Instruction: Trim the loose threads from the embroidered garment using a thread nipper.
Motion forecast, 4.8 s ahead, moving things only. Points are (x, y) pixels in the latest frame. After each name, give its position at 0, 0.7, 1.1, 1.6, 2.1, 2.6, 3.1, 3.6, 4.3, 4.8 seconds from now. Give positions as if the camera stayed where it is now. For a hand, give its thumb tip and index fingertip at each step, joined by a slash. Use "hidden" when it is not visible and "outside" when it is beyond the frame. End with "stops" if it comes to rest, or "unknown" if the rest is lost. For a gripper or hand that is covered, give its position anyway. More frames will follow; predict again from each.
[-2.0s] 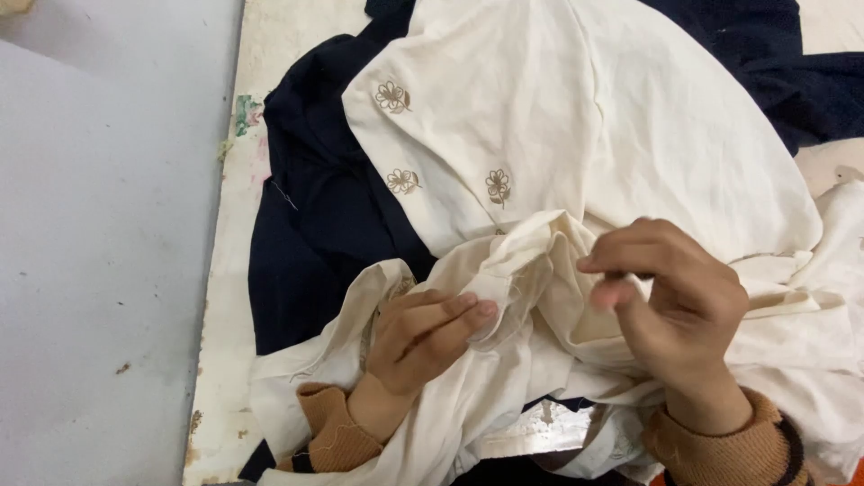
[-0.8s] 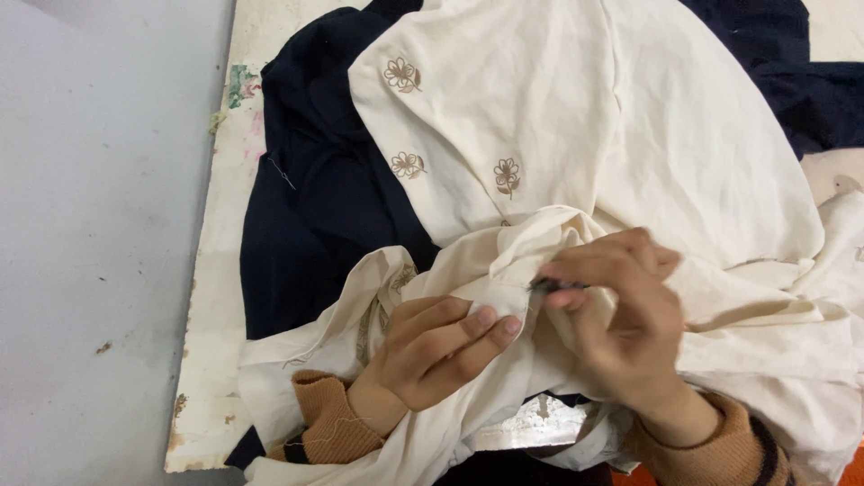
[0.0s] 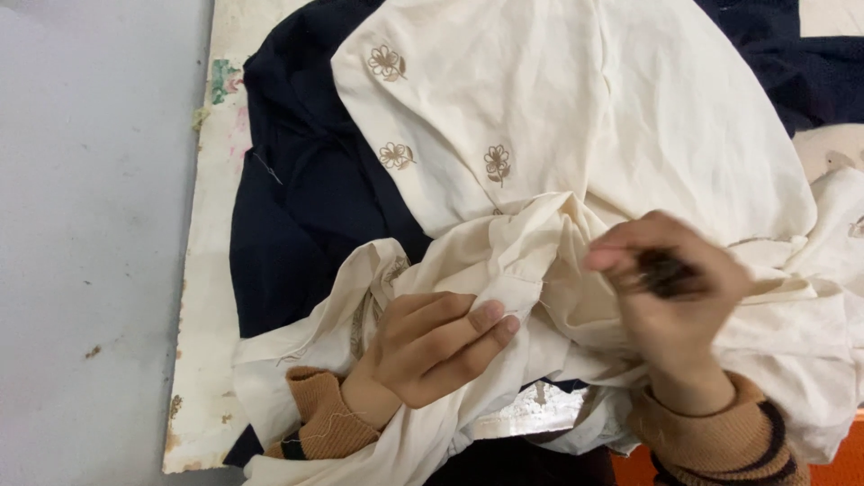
cream embroidered garment: (547, 216) (548, 223) (552, 225) (548, 225) (547, 226) (554, 234) (556, 237) (555, 236) (575, 239) (575, 248)
thread nipper: (667, 274) (616, 322) (604, 338) (562, 289) (613, 318) (618, 324) (587, 291) (580, 296) (651, 288) (644, 305)
left hand: (505, 312)/(509, 323) (513, 311)/(517, 318) (524, 318)/(530, 325) (509, 311)/(514, 322) (493, 326)/(503, 329) (525, 309)/(532, 299) (534, 318)/(536, 311) (531, 318)/(533, 311) (518, 286)/(515, 259) (537, 312)/(550, 310)
right hand: (594, 252)/(599, 249) (537, 312)/(538, 288) (562, 300)/(555, 309) (587, 281)/(564, 266) (569, 354)/(604, 288) (548, 328)/(550, 296) (587, 281)/(571, 287) (585, 284)/(569, 287) (576, 280)/(575, 258) (591, 290)/(572, 289)

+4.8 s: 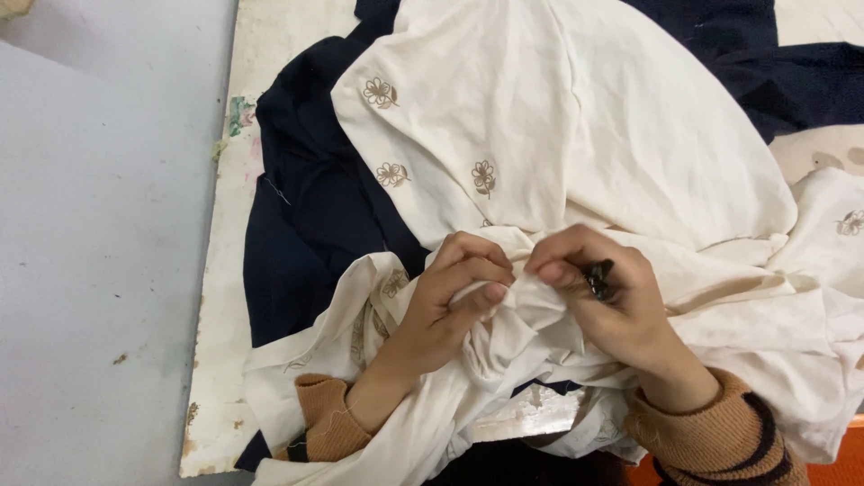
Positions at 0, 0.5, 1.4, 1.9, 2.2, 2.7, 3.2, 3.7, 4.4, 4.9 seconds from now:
cream embroidered garment: (533, 229) (520, 224) (522, 226) (516, 219) (516, 222) (526, 233) (549, 270) (528, 231) (518, 226) (517, 226)
thread nipper: (598, 277) (569, 300) (602, 262) (534, 261) (525, 274) (614, 233) (654, 265) (570, 228) (536, 247) (520, 264)
left hand: (500, 287)/(515, 287) (490, 279)/(496, 302) (502, 294)/(501, 269) (492, 294)/(494, 270) (495, 291)/(498, 262) (451, 310)/(420, 261) (471, 290)/(489, 283) (448, 263)/(470, 271) (462, 277)/(484, 266) (469, 284)/(480, 263)
right hand: (552, 268)/(534, 267) (521, 275)/(504, 271) (575, 272)/(575, 215) (532, 270)/(516, 250) (520, 272)/(518, 267) (556, 226)/(549, 230) (570, 217)/(560, 226) (568, 240)/(544, 216) (538, 243)/(539, 238) (528, 261)/(513, 247)

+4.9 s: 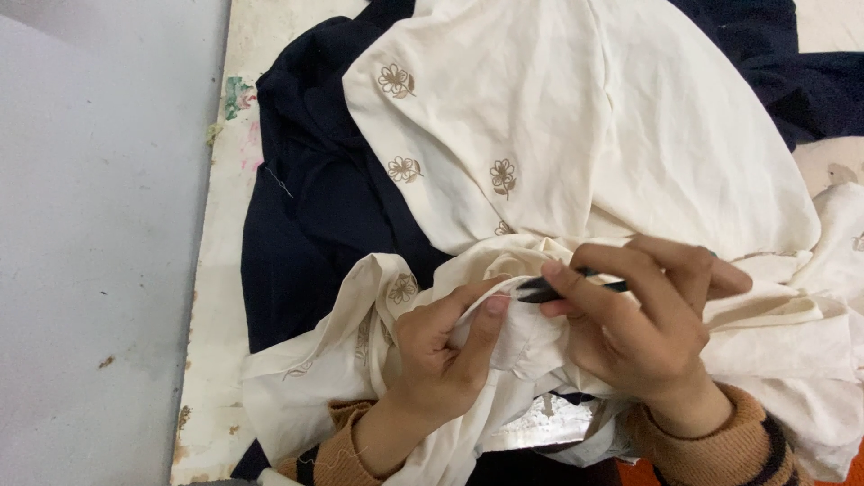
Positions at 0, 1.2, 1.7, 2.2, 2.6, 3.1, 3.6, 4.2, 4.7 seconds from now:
thread nipper: (556, 286) (566, 280) (579, 276) (649, 262) (620, 354) (612, 358) (623, 358) (595, 354) (634, 375)
left hand: (498, 304)/(507, 279) (486, 296)/(511, 271) (483, 303)/(500, 301) (487, 308)/(503, 288) (506, 325)/(506, 281) (527, 327)/(517, 309) (517, 317)/(504, 299) (537, 332)/(530, 315) (509, 327)/(505, 313)
right hand: (566, 284)/(549, 266) (571, 265)/(578, 263) (585, 260)/(588, 260) (640, 250)/(644, 250) (546, 308)/(555, 287) (537, 316)/(548, 308) (552, 315)/(551, 305) (559, 308)/(566, 315) (562, 333)/(565, 317)

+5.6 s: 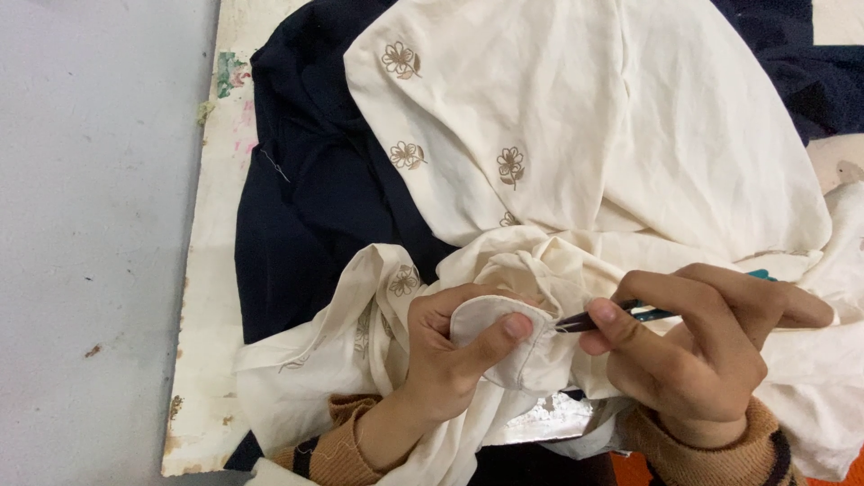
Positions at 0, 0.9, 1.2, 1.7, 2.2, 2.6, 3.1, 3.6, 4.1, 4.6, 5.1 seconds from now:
thread nipper: (614, 316) (603, 317) (605, 361) (647, 375) (614, 361) (758, 265) (656, 354) (623, 395) (615, 316) (599, 340) (647, 364)
left hand: (527, 318)/(531, 308) (529, 319)/(529, 305) (529, 327)/(527, 305) (537, 336)/(525, 315) (551, 346)/(540, 325) (519, 334)/(507, 314) (522, 326)/(513, 311) (530, 331)/(522, 316) (521, 327)/(513, 320) (523, 326)/(527, 312) (507, 297)/(482, 347)
right hand: (606, 310)/(601, 315) (584, 322)/(573, 315) (530, 354)/(562, 304) (566, 335)/(561, 319) (577, 317)/(580, 319) (698, 199)/(696, 210) (581, 313)/(569, 307) (555, 340)/(564, 341) (608, 354)/(603, 297) (563, 342)/(588, 299) (587, 324)/(588, 306)

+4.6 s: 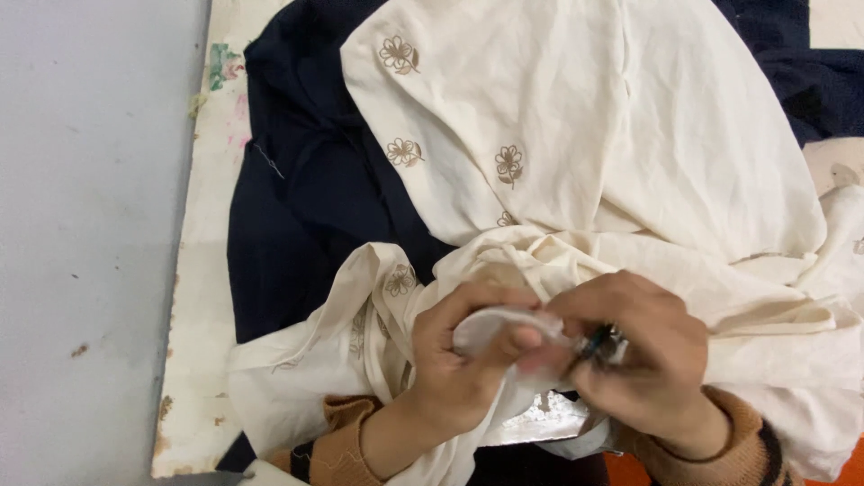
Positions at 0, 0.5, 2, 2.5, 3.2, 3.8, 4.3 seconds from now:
thread nipper: (598, 344) (648, 369) (592, 375) (600, 358) (773, 283) (620, 334) (743, 321)
left hand: (522, 331)/(526, 316) (506, 301)/(480, 351) (492, 289)/(463, 347) (500, 302)/(485, 322) (484, 299)/(460, 347) (490, 326)/(473, 345) (451, 295)/(444, 342)
right hand: (562, 346)/(588, 302) (587, 328)/(588, 310) (503, 396)/(547, 334) (559, 321)/(555, 336) (708, 228)/(676, 234) (540, 337)/(536, 342) (740, 277)/(751, 299)

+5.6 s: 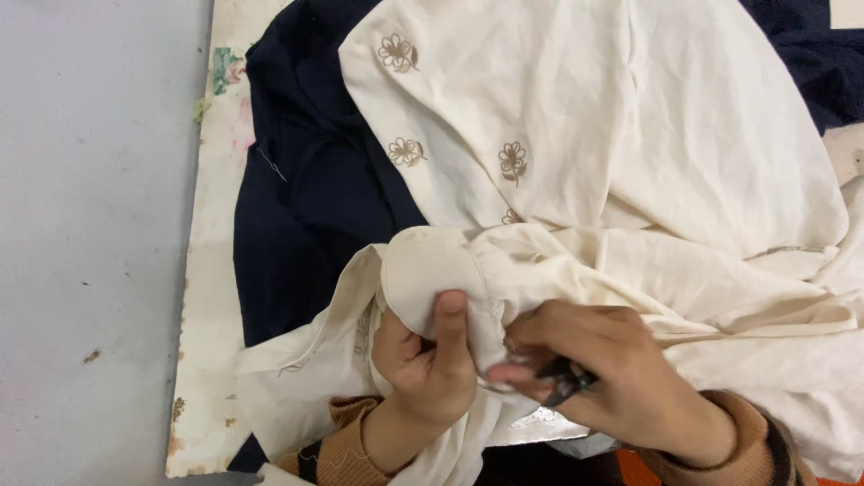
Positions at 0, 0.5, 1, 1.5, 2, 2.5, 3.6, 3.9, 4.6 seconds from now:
cream embroidered garment: (562, 234) (585, 238) (583, 236) (581, 236) (564, 238) (572, 225) (602, 254) (608, 239) (608, 290)
thread nipper: (567, 379) (734, 282) (719, 369) (642, 342) (860, 254) hidden (703, 293) (606, 298) (687, 398)
left hand: (464, 311)/(446, 287) (544, 331)/(553, 294) (547, 326)/(546, 272) (551, 327)/(551, 281) (522, 323)/(505, 264) (549, 324)/(532, 287) (532, 408)/(514, 450) (518, 390)/(514, 261) (592, 428)/(596, 392)
right hand: (522, 390)/(516, 340) (642, 246)/(648, 258) (659, 346)/(643, 322) (611, 279)/(614, 280) outside/(858, 219) (570, 310)/(575, 303) (641, 292)/(651, 218) (540, 302)/(554, 283) (620, 376)/(606, 411)

